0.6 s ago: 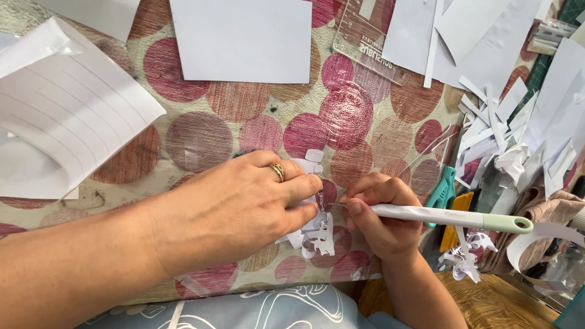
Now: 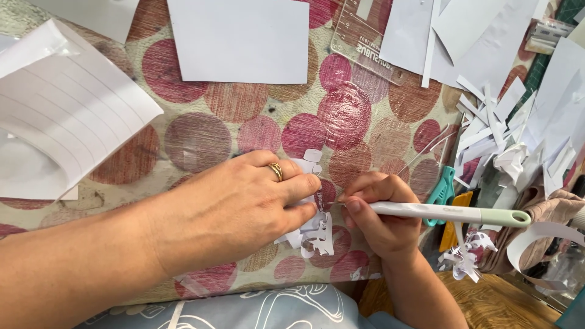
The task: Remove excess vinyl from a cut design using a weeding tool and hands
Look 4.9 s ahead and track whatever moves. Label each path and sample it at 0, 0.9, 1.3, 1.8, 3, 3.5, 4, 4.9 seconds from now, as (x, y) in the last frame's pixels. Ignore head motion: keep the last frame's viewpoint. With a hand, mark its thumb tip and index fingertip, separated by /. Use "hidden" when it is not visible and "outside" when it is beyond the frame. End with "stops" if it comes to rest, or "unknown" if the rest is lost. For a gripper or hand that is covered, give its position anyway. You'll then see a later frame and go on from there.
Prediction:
white weeding tool with green end: (433, 212) (433, 208) (434, 209) (405, 265) (405, 286) (382, 319) (326, 314) (315, 317)
excess white vinyl piece: (313, 235) (313, 235) (313, 235) (313, 235) (313, 235) (313, 235) (300, 226) (303, 224)
left hand: (292, 219)/(305, 211) (292, 219)/(307, 210) (289, 220)/(309, 210) (288, 220)/(307, 211) (287, 218)/(303, 212) (281, 223)/(313, 208) (287, 232)/(306, 217) (290, 220)/(310, 213)
right hand: (350, 201)/(361, 207) (354, 200)/(367, 208) (353, 200)/(366, 208) (360, 218)/(355, 215) (386, 224)/(382, 224) (337, 270)/(354, 243) (298, 243)/(307, 236) (303, 243)/(299, 234)

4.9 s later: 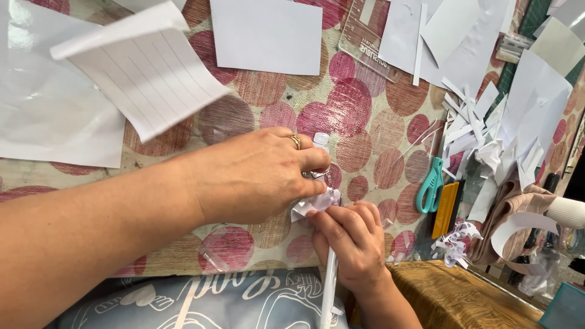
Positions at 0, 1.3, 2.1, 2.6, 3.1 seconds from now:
white weeding tool with green end: (329, 285) (340, 287) (350, 291) (362, 296) (365, 294)
excess white vinyl piece: (315, 204) (322, 211) (341, 218) stops
right hand: (316, 220)/(312, 213) (321, 231)/(321, 232) (338, 240)/(332, 239) (345, 243)/(344, 242) (355, 245)/(347, 243)

